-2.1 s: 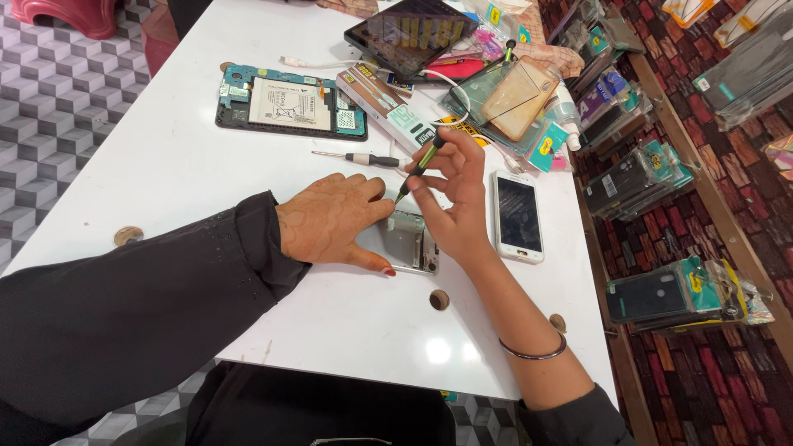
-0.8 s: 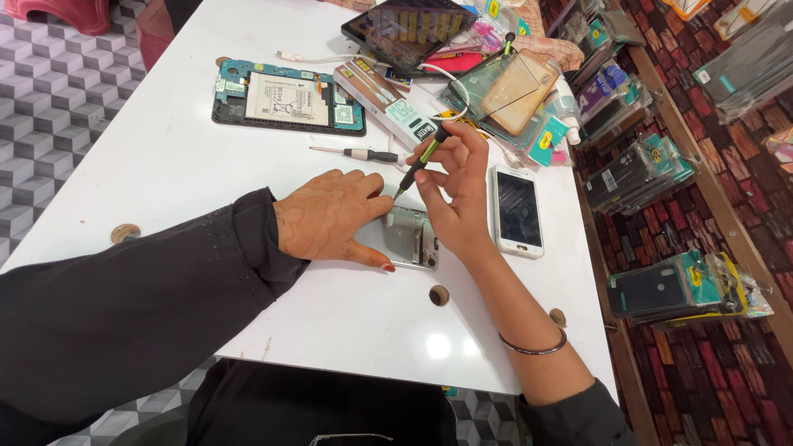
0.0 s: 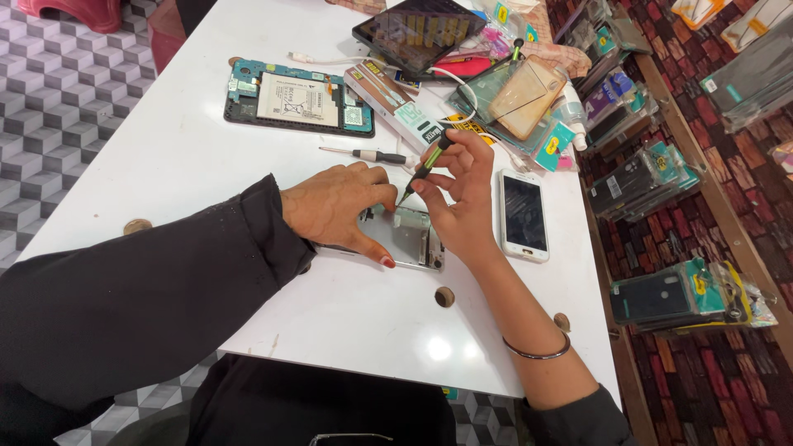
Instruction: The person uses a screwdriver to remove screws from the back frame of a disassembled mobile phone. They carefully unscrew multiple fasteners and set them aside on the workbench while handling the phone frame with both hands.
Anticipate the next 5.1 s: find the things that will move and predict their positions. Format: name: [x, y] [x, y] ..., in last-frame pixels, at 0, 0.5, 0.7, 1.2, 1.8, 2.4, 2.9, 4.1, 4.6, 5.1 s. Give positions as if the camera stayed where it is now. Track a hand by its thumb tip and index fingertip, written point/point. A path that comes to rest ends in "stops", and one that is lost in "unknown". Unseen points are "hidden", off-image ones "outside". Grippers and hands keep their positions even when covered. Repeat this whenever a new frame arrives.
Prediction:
left hand: [387, 268]/[384, 213] [385, 245]/[383, 210] [391, 200]/[385, 197] [268, 48]/[268, 19] [202, 17]/[318, 92] [395, 296]/[377, 256] [402, 275]/[386, 245] [397, 241]/[386, 212] stops

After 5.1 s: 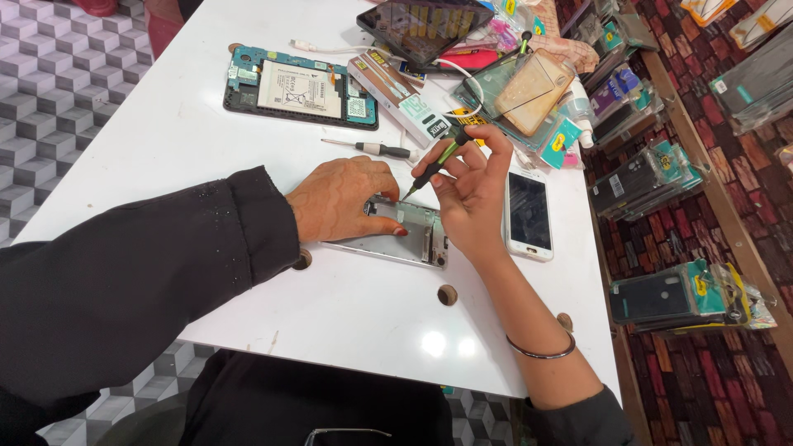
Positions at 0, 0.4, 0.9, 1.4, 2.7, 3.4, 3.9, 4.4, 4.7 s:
black and green screwdriver: [435, 165] [436, 164] [437, 163] [421, 163] stops
left hand: [401, 236]/[389, 203] [400, 226]/[392, 200] [391, 205]/[389, 200] [370, 186]/[377, 184] [375, 190]/[379, 187] [380, 195]/[383, 190] [378, 197]/[381, 193] stops
right hand: [435, 181]/[467, 131] [435, 178]/[472, 130] [435, 178]/[476, 130] [414, 176]/[456, 135] [400, 177]/[439, 131] [403, 172]/[444, 135] [408, 173]/[449, 131] stops

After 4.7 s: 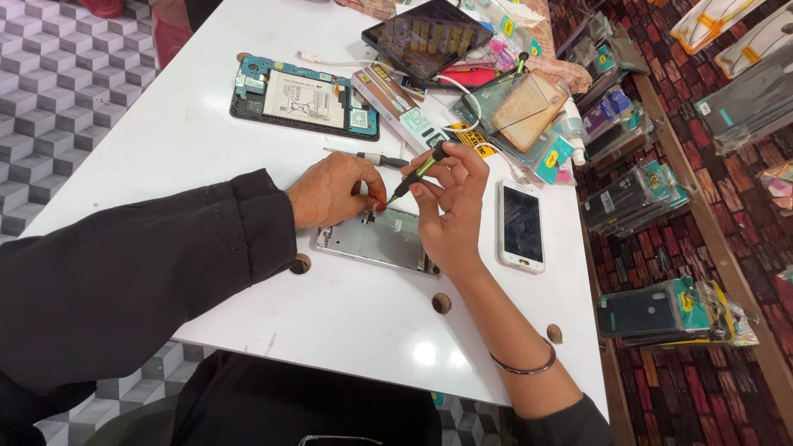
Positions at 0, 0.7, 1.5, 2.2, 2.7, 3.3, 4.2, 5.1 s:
black and green screwdriver: [416, 175] [421, 173] [411, 179] [425, 186] [425, 203] [424, 223] [457, 212] [465, 178]
left hand: [376, 210]/[378, 205] [382, 213]/[375, 205] [374, 210]/[381, 203] [381, 200]/[387, 200] [390, 192]/[395, 193] [392, 228]/[392, 223] [391, 280]/[398, 213] [390, 282]/[393, 260]
right hand: [411, 186]/[446, 145] [414, 186]/[453, 142] [396, 192]/[433, 156] [416, 195]/[451, 165] [407, 193]/[408, 178] [404, 221]/[407, 216] [450, 223]/[459, 219] [453, 174]/[463, 166]

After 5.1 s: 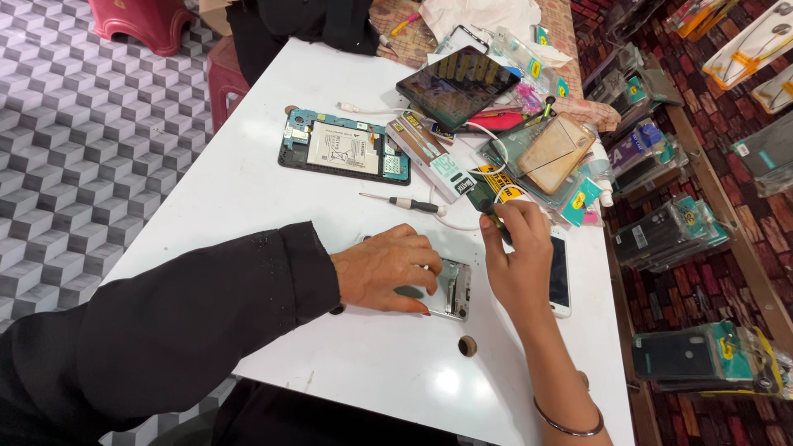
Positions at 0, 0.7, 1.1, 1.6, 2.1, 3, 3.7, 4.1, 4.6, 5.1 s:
black and green screwdriver: [496, 222] [480, 225] [465, 235] [461, 235] [459, 233] [446, 239] [444, 239] stops
left hand: [422, 319]/[425, 298] [430, 296]/[431, 241] [430, 314]/[437, 249] [423, 277]/[438, 241] [395, 253]/[424, 239] [385, 256]/[419, 246] stops
right hand: [484, 218]/[494, 210] [484, 219]/[504, 198] [469, 227]/[497, 198] [464, 233]/[489, 206] [445, 244]/[484, 203] [428, 258]/[468, 208] [427, 254]/[469, 213] [427, 255]/[469, 212] [425, 254]/[468, 210] [437, 247]/[471, 208]

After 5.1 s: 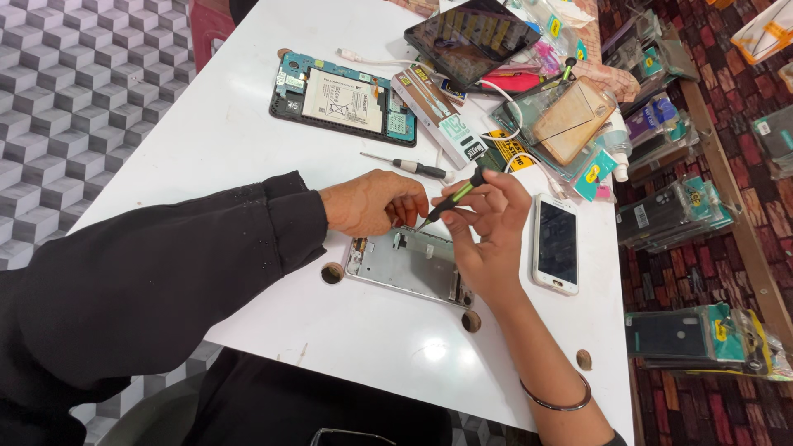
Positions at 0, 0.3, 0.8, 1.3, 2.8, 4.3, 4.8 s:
black and green screwdriver: [449, 202] [446, 202] [444, 198] [447, 199] [448, 201] [422, 226] [416, 217]
left hand: [386, 223]/[419, 219] [400, 229]/[420, 218] [404, 234]/[416, 210] [406, 236]/[410, 186] [410, 238]/[408, 186] [392, 236]/[405, 187] [393, 234]/[403, 191]
right hand: [443, 216]/[484, 174] [441, 219]/[482, 176] [442, 212]/[477, 168] [446, 212]/[480, 167] [448, 207]/[478, 169] [424, 239]/[417, 185] [424, 237]/[402, 190]

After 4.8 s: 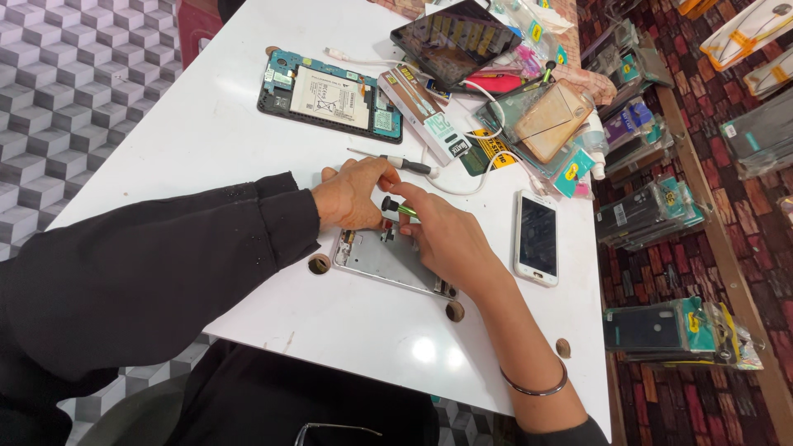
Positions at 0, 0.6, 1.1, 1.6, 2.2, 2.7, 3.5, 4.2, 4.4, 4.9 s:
left hand: [384, 230]/[394, 188] [385, 231]/[394, 186] [386, 233]/[393, 186] [376, 226]/[393, 186] [375, 226]/[393, 187] [385, 232]/[392, 186] [378, 233]/[394, 187] [369, 225]/[396, 187] stops
right hand: [414, 232]/[392, 185] [408, 228]/[399, 201] [410, 227]/[399, 202] [408, 227]/[396, 209] [409, 227]/[395, 211] [404, 228]/[395, 209] [398, 224]/[394, 199] [394, 225]/[397, 195] [396, 225]/[393, 196] [408, 228]/[398, 201]

